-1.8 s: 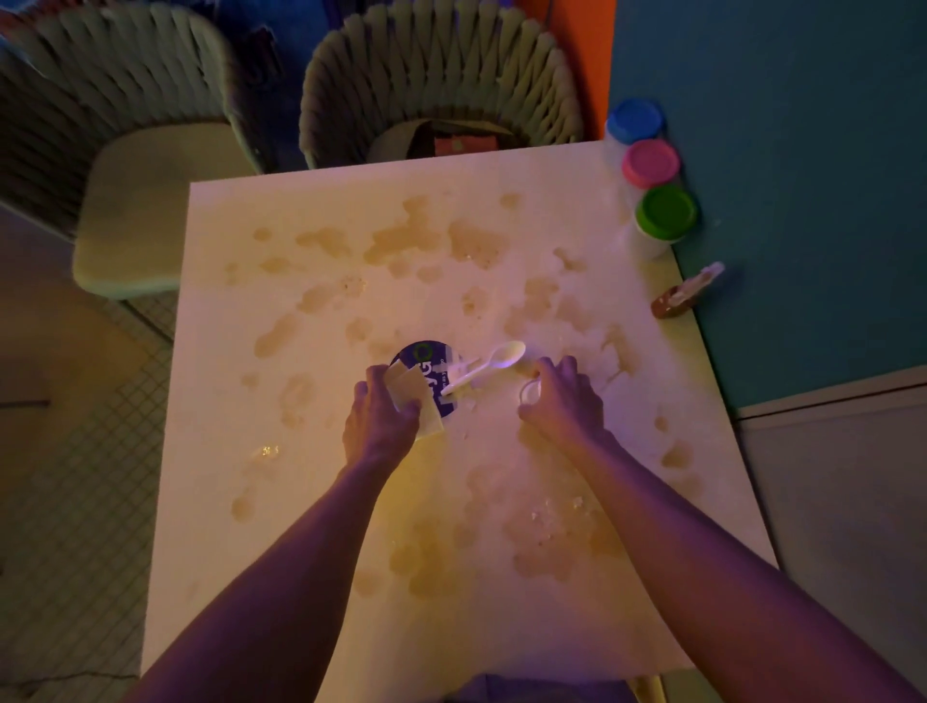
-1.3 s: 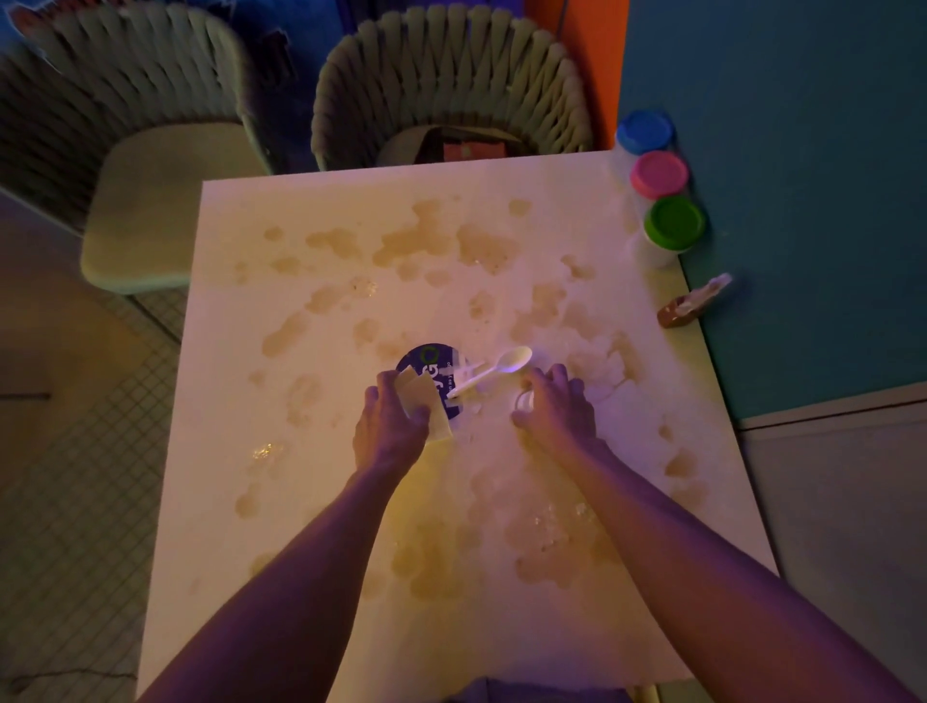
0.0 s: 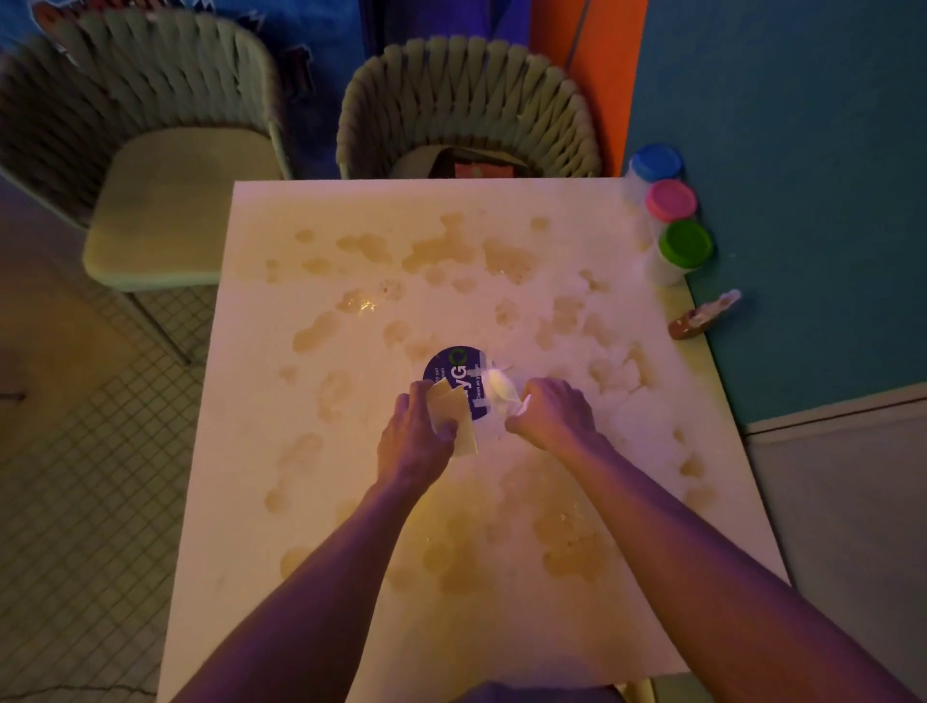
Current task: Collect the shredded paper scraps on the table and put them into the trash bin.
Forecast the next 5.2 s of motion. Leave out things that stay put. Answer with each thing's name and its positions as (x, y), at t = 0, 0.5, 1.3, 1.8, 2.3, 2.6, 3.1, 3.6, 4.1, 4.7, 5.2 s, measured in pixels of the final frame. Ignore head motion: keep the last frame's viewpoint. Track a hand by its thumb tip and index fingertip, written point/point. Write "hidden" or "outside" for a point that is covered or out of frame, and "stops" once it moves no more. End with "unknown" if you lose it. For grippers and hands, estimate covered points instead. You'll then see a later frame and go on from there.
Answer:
beige paper carton: (452, 416) (464, 438) (460, 442) (456, 440) (451, 439) (453, 437) (469, 430) (578, 500) outside outside outside
white plastic spoon: (510, 397) (517, 400) (508, 409) (514, 407) (516, 415) (509, 406) (529, 413) (631, 500) outside outside outside
small white cup: hidden hidden hidden hidden hidden hidden (559, 444) (656, 557) outside outside outside
left hand: (450, 422)/(431, 386) (464, 446)/(446, 403) (459, 445)/(447, 406) (453, 445)/(439, 406) (448, 443)/(434, 404) (452, 442)/(437, 404) (467, 439)/(454, 398) (579, 511)/(578, 462) outside outside outside
right hand: (521, 422)/(528, 408) (517, 429)/(527, 417) (533, 402)/(537, 391) (538, 417)/(539, 400) (533, 407)/(525, 392) (530, 404)/(525, 397) (538, 422)/(537, 414) (629, 513)/(636, 507) outside outside outside

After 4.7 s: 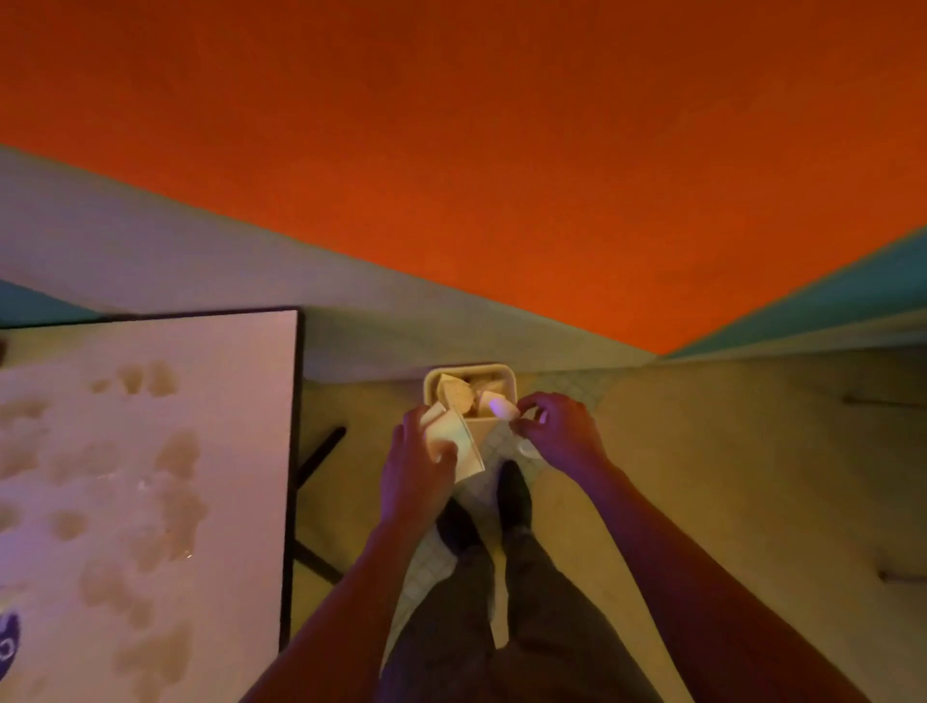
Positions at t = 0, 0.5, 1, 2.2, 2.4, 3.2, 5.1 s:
beige paper carton: (453, 442) (454, 427) (458, 393) (462, 397) (462, 397) (462, 397) hidden
white plastic spoon: (511, 413) (499, 417) (477, 385) (477, 381) (477, 381) hidden hidden
small white cup: (530, 445) (509, 435) (487, 393) (481, 391) (481, 391) hidden hidden
left hand: (450, 445)/(428, 407) (451, 425)/(436, 398) (457, 394)/(446, 373) (465, 399)/(453, 375) (462, 405)/(449, 377) (285, 409)/(240, 364) outside
right hand: (510, 425)/(512, 411) (495, 421)/(499, 417) (480, 388)/(481, 388) (475, 387)/(485, 376) (478, 395)/(482, 379) (326, 379)/(326, 346) outside

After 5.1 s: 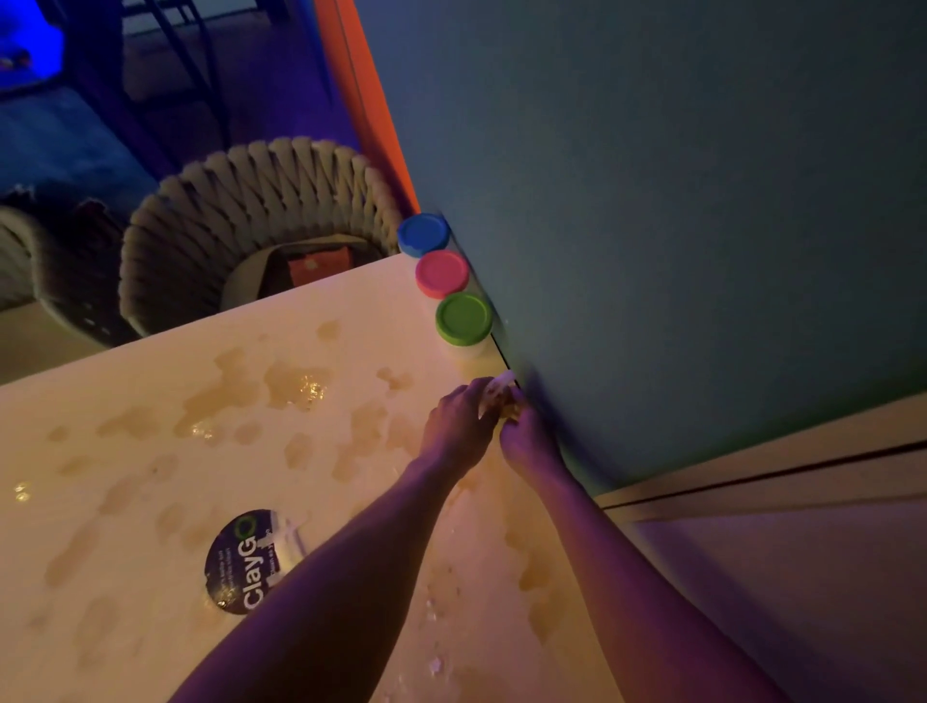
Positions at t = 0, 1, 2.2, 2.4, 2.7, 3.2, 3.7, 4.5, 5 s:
small brown bottle with white top: (501, 397) (293, 606) outside outside outside outside outside outside outside
left hand: (502, 406)/(496, 385) (311, 624)/(314, 544) outside outside outside outside outside outside outside
right hand: (503, 413)/(505, 391) (366, 595)/(346, 561) outside outside outside outside outside outside outside

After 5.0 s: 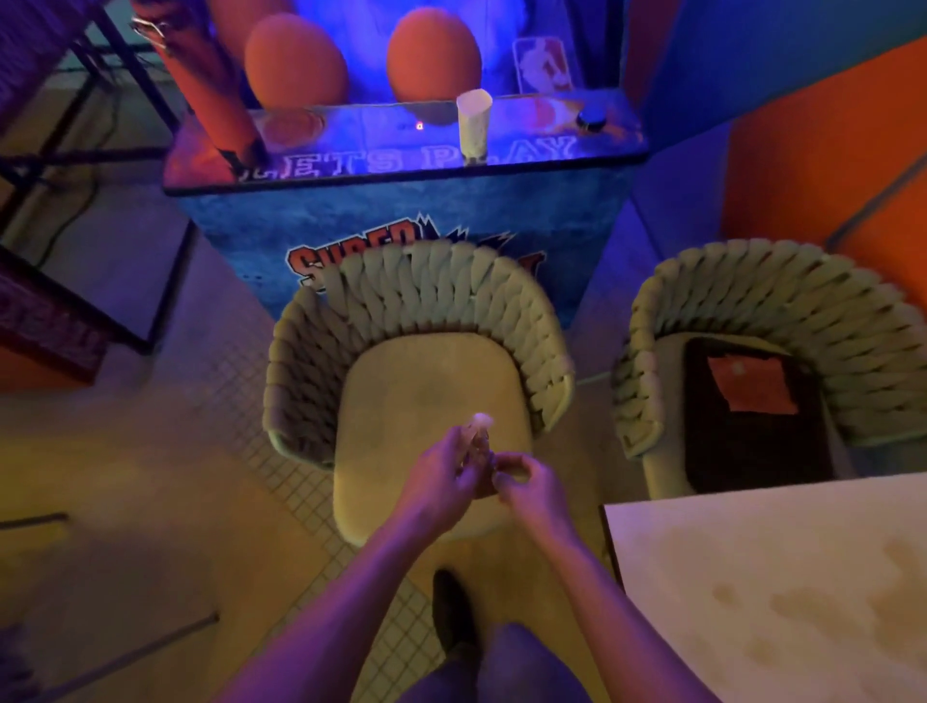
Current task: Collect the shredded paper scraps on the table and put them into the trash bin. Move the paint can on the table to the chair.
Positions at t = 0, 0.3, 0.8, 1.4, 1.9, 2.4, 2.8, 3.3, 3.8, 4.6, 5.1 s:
small brown bottle with white top: (478, 449) (470, 393) (472, 356) (465, 349) (464, 353) (463, 353) (463, 353) (463, 353) (463, 353) hidden hidden
left hand: (486, 453)/(484, 448) (479, 382)/(476, 388) (477, 348)/(476, 345) (466, 343)/(465, 334) (463, 354)/(463, 338) (445, 375)/(434, 350) (444, 380)/(436, 355) (521, 427)/(529, 386) (727, 579)/(755, 521) outside outside
right hand: (495, 478)/(493, 462) (483, 419)/(482, 407) (485, 373)/(481, 367) (476, 362)/(467, 349) (469, 361)/(467, 354) (478, 380)/(478, 377) (496, 396)/(505, 387) (553, 429)/(571, 413) (792, 619)/(812, 601) outside outside

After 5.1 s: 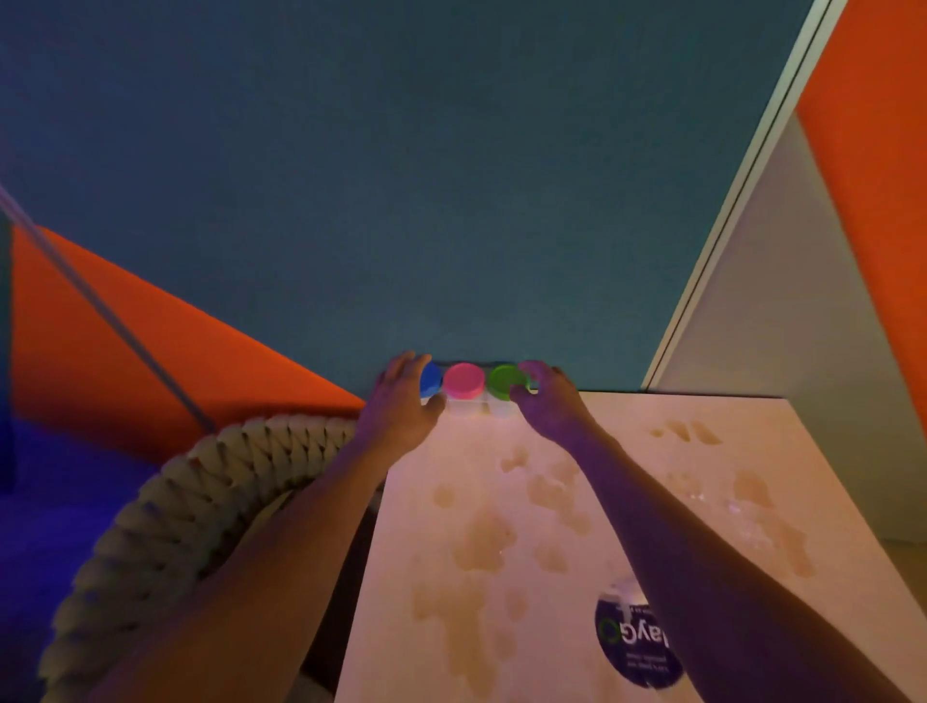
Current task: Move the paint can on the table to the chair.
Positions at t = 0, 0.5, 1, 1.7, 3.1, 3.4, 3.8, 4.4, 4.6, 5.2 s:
set of three paint pots with blue, pink and green lids: (463, 386) (465, 381) (466, 387) (464, 380) outside outside outside outside outside outside
left hand: (438, 396)/(422, 357) (420, 365)/(406, 347) (417, 380)/(404, 363) (397, 385)/(374, 357) unknown
right hand: (511, 389)/(520, 370) (508, 369)/(519, 361) (516, 386)/(525, 374) (537, 377)/(543, 350) outside outside outside outside outside outside

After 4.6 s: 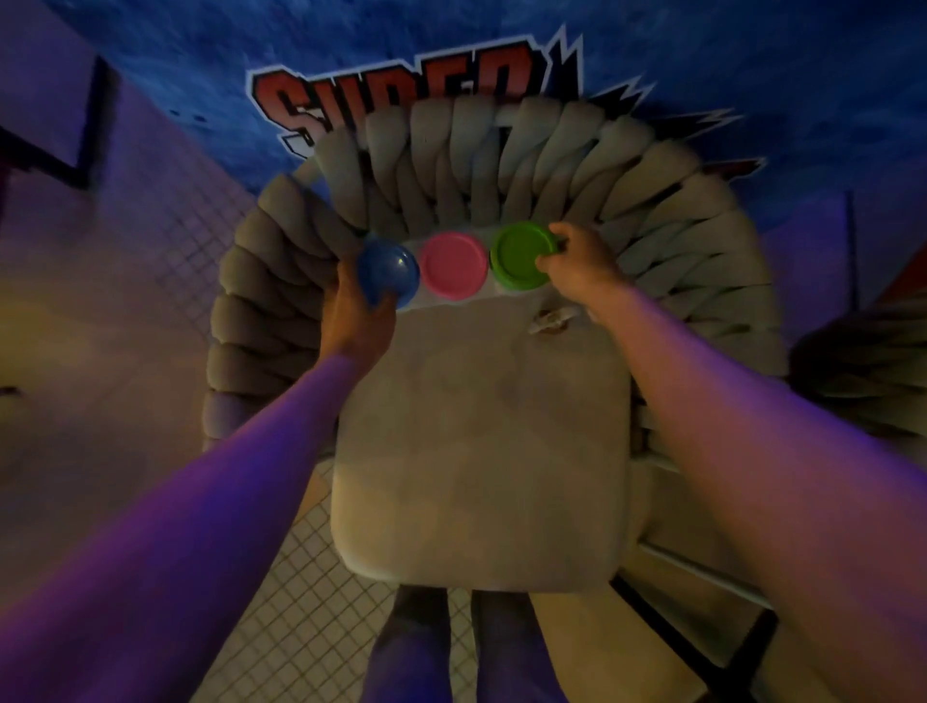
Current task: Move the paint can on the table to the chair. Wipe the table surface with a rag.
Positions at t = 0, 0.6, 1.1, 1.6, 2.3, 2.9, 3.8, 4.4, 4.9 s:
set of three paint pots with blue, pink and green lids: (453, 267) (460, 283) (459, 288) (459, 288) (459, 288) (459, 288) hidden hidden hidden
left hand: (390, 291)/(353, 249) (404, 305)/(376, 258) (420, 331)/(396, 272) (545, 417)/(535, 328) outside outside outside outside outside
right hand: (538, 263)/(547, 231) (532, 289)/(538, 264) (598, 282)/(614, 255) (764, 485)/(792, 430) outside outside outside outside outside

